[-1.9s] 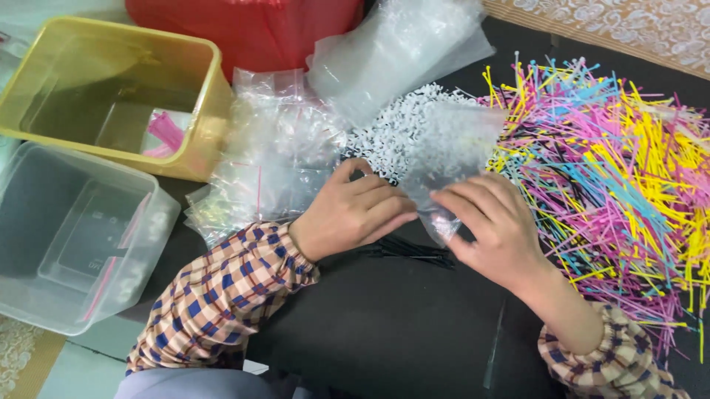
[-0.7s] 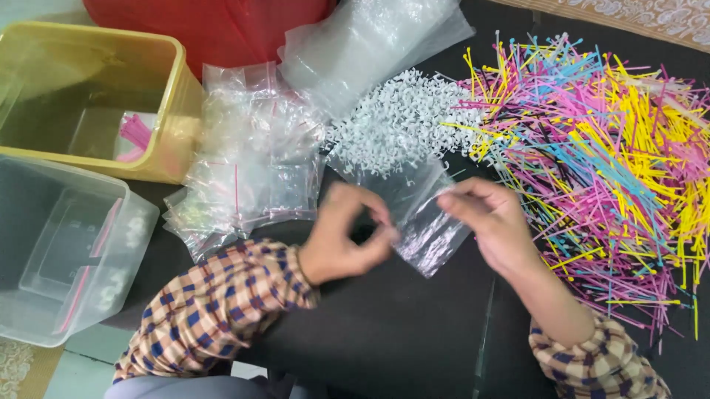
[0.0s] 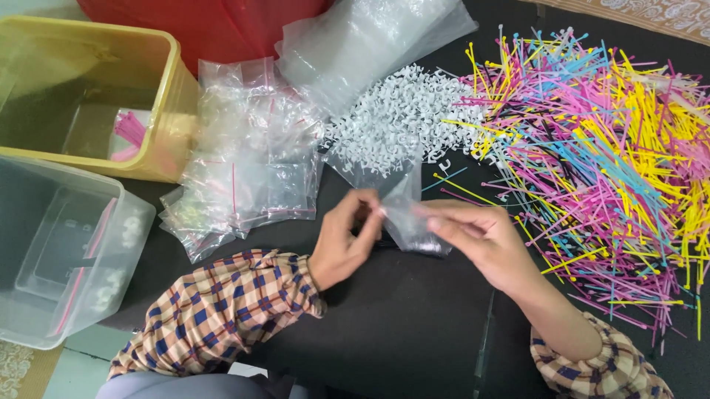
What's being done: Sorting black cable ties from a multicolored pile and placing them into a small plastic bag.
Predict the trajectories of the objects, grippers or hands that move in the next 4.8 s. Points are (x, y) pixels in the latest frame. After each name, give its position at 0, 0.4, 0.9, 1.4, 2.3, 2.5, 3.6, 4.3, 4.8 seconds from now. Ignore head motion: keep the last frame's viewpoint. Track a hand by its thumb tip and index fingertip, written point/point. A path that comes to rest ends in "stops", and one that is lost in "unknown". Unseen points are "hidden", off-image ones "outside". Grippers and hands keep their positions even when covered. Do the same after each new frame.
clear plastic bag: (399, 205) (406, 198) (398, 208) (402, 202) (405, 222) (406, 218) (402, 204) (399, 235) (361, 245)
left hand: (380, 211)/(380, 209) (385, 212)/(390, 191) (395, 233)/(408, 232) (400, 262)/(400, 236) (396, 251)/(402, 233) (392, 233)/(397, 224) (401, 250)/(406, 213) (335, 158)/(372, 184) (370, 222)/(382, 223)
right hand: (437, 225)/(421, 212) (446, 213)/(432, 214) (446, 241)/(428, 225) (430, 219)/(409, 233) (413, 227)/(414, 247) (421, 246)/(423, 242) (423, 220)/(414, 212) (450, 233)/(415, 201) (408, 252)/(395, 234)

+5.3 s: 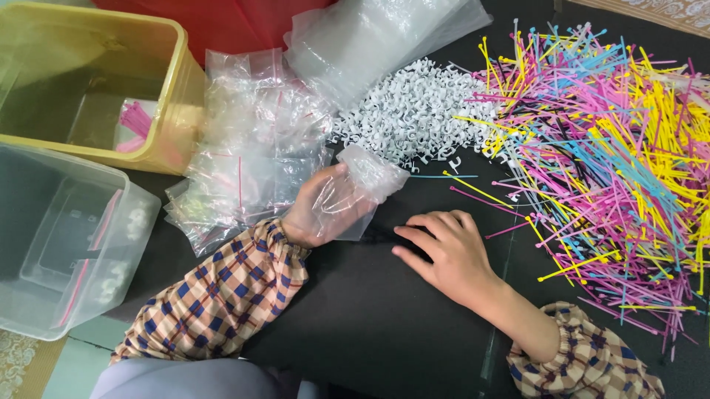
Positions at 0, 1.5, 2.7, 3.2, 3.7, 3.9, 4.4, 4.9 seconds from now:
clear plastic bag: (355, 194) (362, 217) (359, 196) (358, 193) (362, 196) (371, 207) (396, 284) (360, 209)
left hand: (343, 157)/(348, 183) (380, 186)/(385, 201) (351, 166)/(376, 183) (346, 161)/(365, 174) (361, 168)/(377, 178) (366, 179)/(381, 175) (401, 276)/(420, 251) (353, 219)/(372, 184)
right hand: (396, 246)/(399, 230) (474, 223)/(466, 219) (424, 253)/(431, 228) (453, 229)/(450, 228) (453, 229)/(445, 226) (468, 225)/(459, 224) (466, 280)/(451, 249) (445, 238)/(444, 219)

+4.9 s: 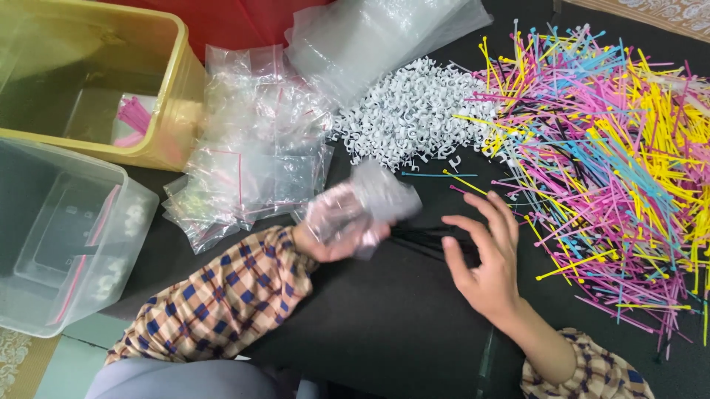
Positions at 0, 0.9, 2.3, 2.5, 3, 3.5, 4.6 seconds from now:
clear plastic bag: (361, 207) (389, 248) (372, 216) (385, 245) (391, 263) (404, 311) (361, 207)
left hand: (354, 217)/(373, 182) (395, 231)/(412, 219) (324, 261)/(382, 195) (390, 233)/(409, 220) (396, 248)/(413, 236) (414, 300)/(435, 282) (325, 255)/(369, 183)
right hand: (446, 237)/(445, 217) (447, 245)/(445, 239) (472, 231)/(472, 226) (445, 244)/(445, 241) (450, 253)/(444, 253) (461, 364)/(444, 302) (459, 230)/(457, 228)

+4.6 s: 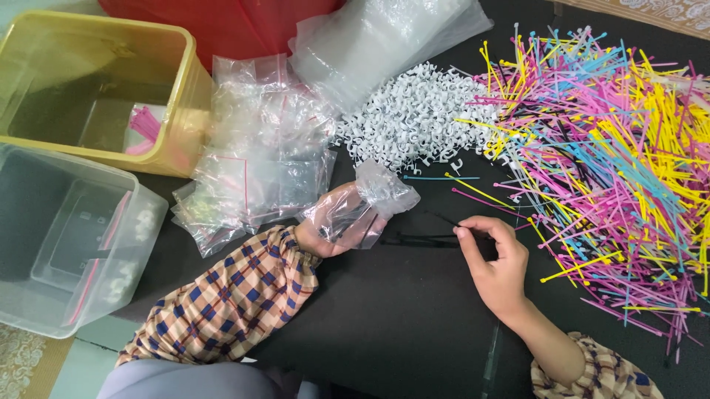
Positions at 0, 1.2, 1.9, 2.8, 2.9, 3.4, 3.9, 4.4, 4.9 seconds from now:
clear plastic bag: (364, 207) (374, 224) (395, 280) (367, 222) (364, 213) (363, 213) (365, 216) (370, 223) (370, 223)
bunch of black cable ties: (427, 238) (444, 229) (421, 259) (354, 229) (347, 222) (346, 222) (348, 225) (352, 230) (350, 231)
left hand: (328, 254)/(372, 184) (367, 210)/(394, 197) (401, 265)/(420, 252) (363, 199)/(392, 227) (325, 261)/(363, 202) (330, 257)/(374, 201) (328, 258)/(379, 200) (338, 270)/(375, 199) (338, 269)/(375, 199)
right hand: (462, 230)/(460, 228) (473, 229)/(469, 227) (452, 282)/(441, 256) (424, 261)/(433, 227) (421, 262)/(427, 236) (439, 244)/(440, 243) (454, 253)/(454, 250) (461, 239)/(461, 242) (464, 244)/(462, 240)

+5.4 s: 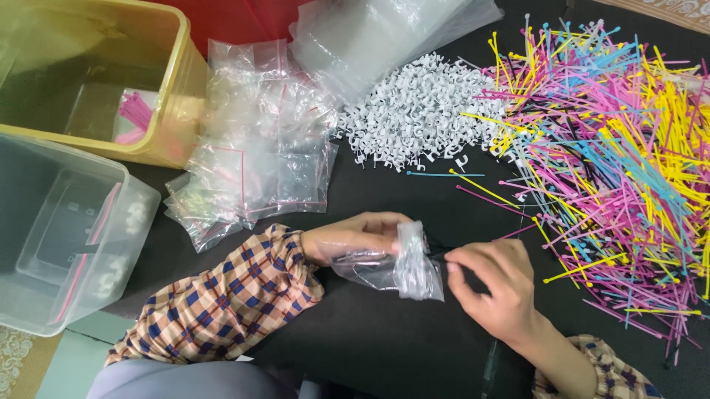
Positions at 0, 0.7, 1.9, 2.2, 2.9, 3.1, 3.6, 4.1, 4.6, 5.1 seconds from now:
clear plastic bag: (392, 264) (399, 282) (371, 206) (400, 255) (423, 309) (421, 297) (434, 249) (424, 228) (417, 239) (424, 251)
bunch of black cable ties: (375, 259) (385, 274) (357, 215) (381, 255) (412, 307) (410, 296) (425, 244) (409, 224) (403, 226) (410, 243)
left hand: (394, 249)/(418, 236) (404, 269)/(425, 256) (327, 252)/(371, 181) (402, 241)/(421, 228) (430, 292)/(446, 291) (430, 277)/(447, 270) (413, 247)/(435, 224) (411, 228)/(423, 209) (412, 236)/(423, 224) (420, 270)/(435, 233)
right hand: (453, 264)/(451, 258) (457, 316)/(456, 292) (462, 242)/(461, 242) (476, 251)/(475, 243) (472, 349)/(445, 264) (430, 324)/(451, 243) (463, 272)/(477, 206) (459, 251)/(471, 214) (439, 266)/(443, 247) (451, 260)/(460, 260)

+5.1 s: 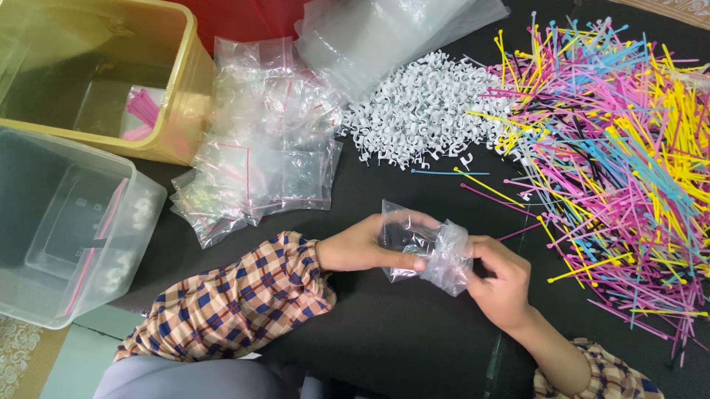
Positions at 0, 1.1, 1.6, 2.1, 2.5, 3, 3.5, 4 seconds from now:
clear plastic bag: (426, 247) (420, 257) (422, 258) (422, 257) (434, 229) (436, 233) (439, 238) (442, 215)
bunch of black cable ties: (413, 238) (409, 228) (407, 229) (404, 228) (415, 218) (418, 219) (420, 221) (412, 201)
left hand: (422, 265)/(437, 228) (416, 253)/(429, 228) (422, 252)/(433, 241) (417, 244)/(428, 237) (413, 214)/(416, 207) (413, 218)/(416, 209) (415, 220)/(417, 208) (399, 203)/(402, 198)
right hand: (454, 255)/(462, 256) (452, 279)/(456, 265) (448, 278)/(450, 265) (466, 269)/(433, 235) (494, 228)/(488, 217) (492, 229)/(496, 230) (479, 249)/(479, 239) (543, 205)/(537, 194)

